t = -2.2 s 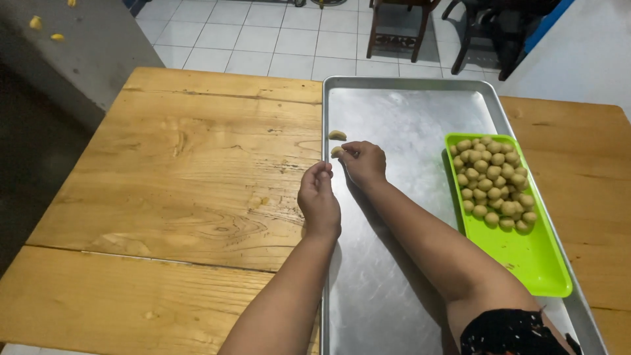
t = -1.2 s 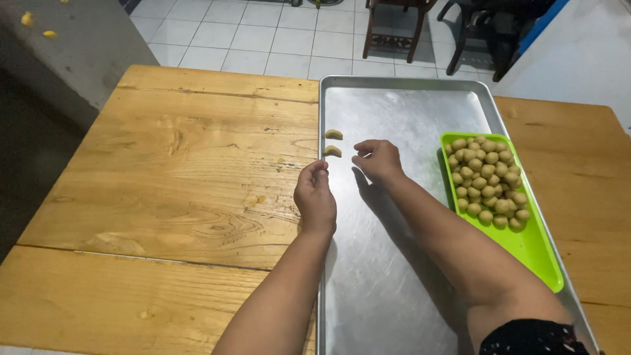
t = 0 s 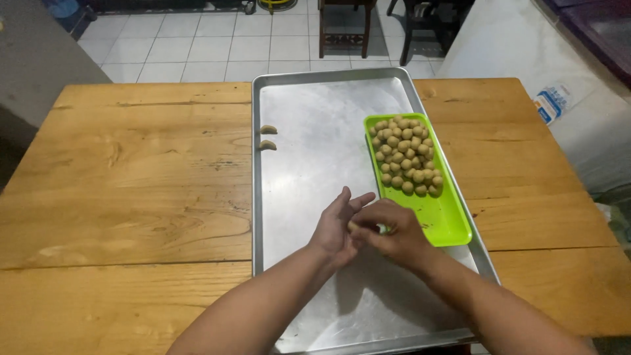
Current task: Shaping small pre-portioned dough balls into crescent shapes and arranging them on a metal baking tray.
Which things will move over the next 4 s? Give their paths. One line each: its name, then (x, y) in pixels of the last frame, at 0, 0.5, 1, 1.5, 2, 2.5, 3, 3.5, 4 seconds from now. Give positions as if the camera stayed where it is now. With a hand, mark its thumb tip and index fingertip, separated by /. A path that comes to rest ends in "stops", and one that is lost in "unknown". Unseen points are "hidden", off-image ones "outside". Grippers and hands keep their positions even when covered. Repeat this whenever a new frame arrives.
left hand: (346, 189)/(370, 196) (299, 189)/(339, 188) (317, 182)/(360, 183) (302, 194)/(354, 172) (305, 247)/(342, 189) (300, 181)/(364, 178) (303, 190)/(376, 182) (302, 193)/(360, 174) (299, 195)/(366, 177)
right hand: (358, 227)/(357, 213) (317, 260)/(338, 176) (302, 286)/(326, 202) (324, 239)/(361, 172) (316, 270)/(347, 188) (326, 251)/(360, 176) (320, 240)/(357, 169) (305, 294)/(329, 206) (328, 239)/(359, 171)

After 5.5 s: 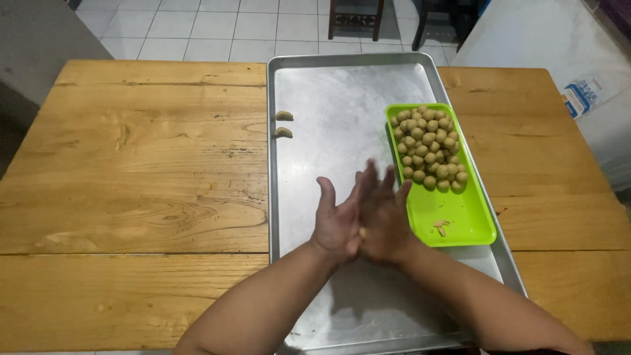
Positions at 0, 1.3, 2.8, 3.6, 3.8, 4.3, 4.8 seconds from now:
small dough piece: (363, 233) hidden hidden hidden (361, 232) (353, 218) (329, 188)
left hand: (322, 180)/(380, 174) (323, 175)/(398, 164) (327, 193)/(383, 165) (316, 259)/(350, 184) (321, 184)/(392, 176) (318, 175)/(354, 171) (361, 189)/(354, 164)
right hand: (345, 260)/(358, 182) (332, 256)/(371, 178) (347, 231)/(379, 171) (344, 237)/(376, 163) (373, 233)/(382, 151) (353, 227)/(349, 209) (365, 218)/(359, 211)

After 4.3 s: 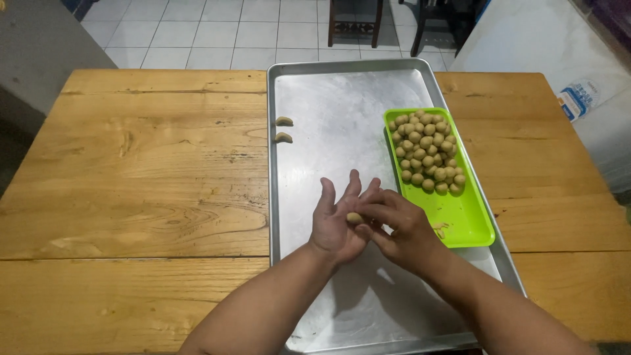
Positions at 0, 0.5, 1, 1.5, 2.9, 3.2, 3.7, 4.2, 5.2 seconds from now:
small dough piece: (354, 218) (331, 190) (314, 167) (285, 156) stops
small dough piece: hidden hidden hidden hidden hidden (406, 183) hidden hidden (359, 235)
left hand: (319, 176)/(355, 173) (361, 189)/(354, 166) (330, 199)/(332, 203) (332, 217)/(319, 214) (344, 218)/(338, 210) (355, 182)/(359, 194) (320, 180)/(352, 184) (325, 204)/(368, 178) (342, 187)/(381, 199)
right hand: (354, 228)/(350, 210) (366, 219)/(359, 212) (318, 171)/(319, 161) (290, 159)/(290, 150) (435, 183)/(441, 163) (398, 194)/(404, 176) (337, 259)/(334, 188) (348, 240)/(361, 168) (360, 245)/(354, 231)

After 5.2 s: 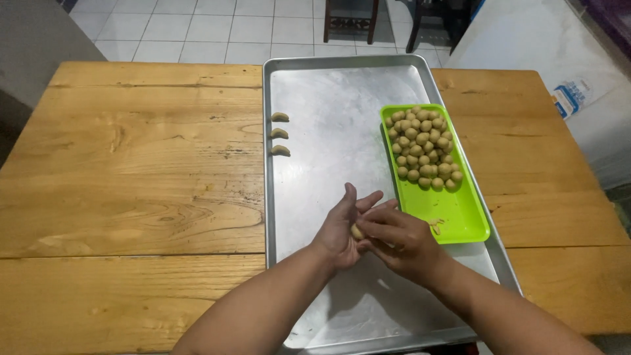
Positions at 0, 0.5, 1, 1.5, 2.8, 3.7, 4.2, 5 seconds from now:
left hand: (340, 184)/(378, 195) (359, 192)/(374, 200) (339, 181)/(377, 193) (329, 197)/(376, 166) (331, 185)/(391, 183) (343, 185)/(398, 188) (335, 185)/(394, 190) (322, 182)/(362, 191)
right hand: (358, 242)/(353, 227) (384, 222)/(382, 220) (427, 222)/(433, 209) (340, 225)/(363, 173) (337, 261)/(365, 192) (347, 232)/(383, 172) (322, 301)/(342, 205) (333, 298)/(334, 207)

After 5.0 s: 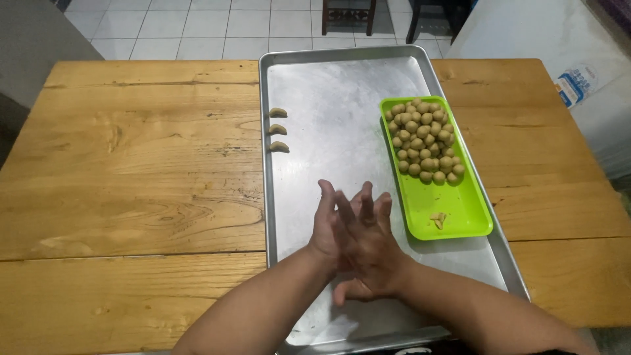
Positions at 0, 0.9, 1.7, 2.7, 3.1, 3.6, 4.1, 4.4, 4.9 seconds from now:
left hand: (320, 179)/(360, 187) (320, 191)/(370, 181) (324, 184)/(381, 169) (324, 186)/(381, 176) (328, 212)/(377, 178) (321, 270)/(356, 180) (325, 196)/(383, 156) (318, 195)/(374, 171) (308, 176)/(385, 168)
right hand: (334, 296)/(332, 205) (351, 257)/(377, 172) (352, 220)/(385, 159) (357, 233)/(381, 155) (360, 235)/(389, 152) (334, 283)/(354, 187) (349, 230)/(379, 163) (340, 242)/(370, 164) (361, 227)/(374, 153)

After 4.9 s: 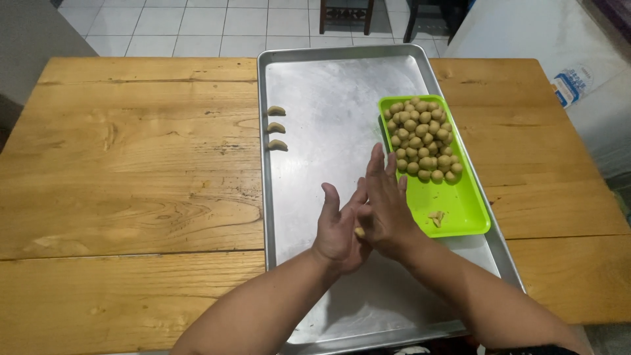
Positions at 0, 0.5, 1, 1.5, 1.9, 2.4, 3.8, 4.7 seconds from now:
small dough piece: (360, 232) (356, 232) (367, 233) (340, 183) (326, 155) (313, 130) (291, 110) (303, 112)
left hand: (312, 173)/(387, 166) (312, 179)/(359, 177) (357, 180)/(368, 170) (352, 187)/(361, 173) (347, 187)/(347, 172) (326, 167)/(332, 173) (334, 172)/(337, 174) (371, 193)/(359, 185)
right hand: (364, 225)/(377, 151) (365, 238)/(367, 196) (364, 234)/(357, 216) (359, 225)/(353, 216) (356, 222)/(348, 215) (323, 134)/(324, 123) (305, 116)/(305, 101) (428, 180)/(438, 160)

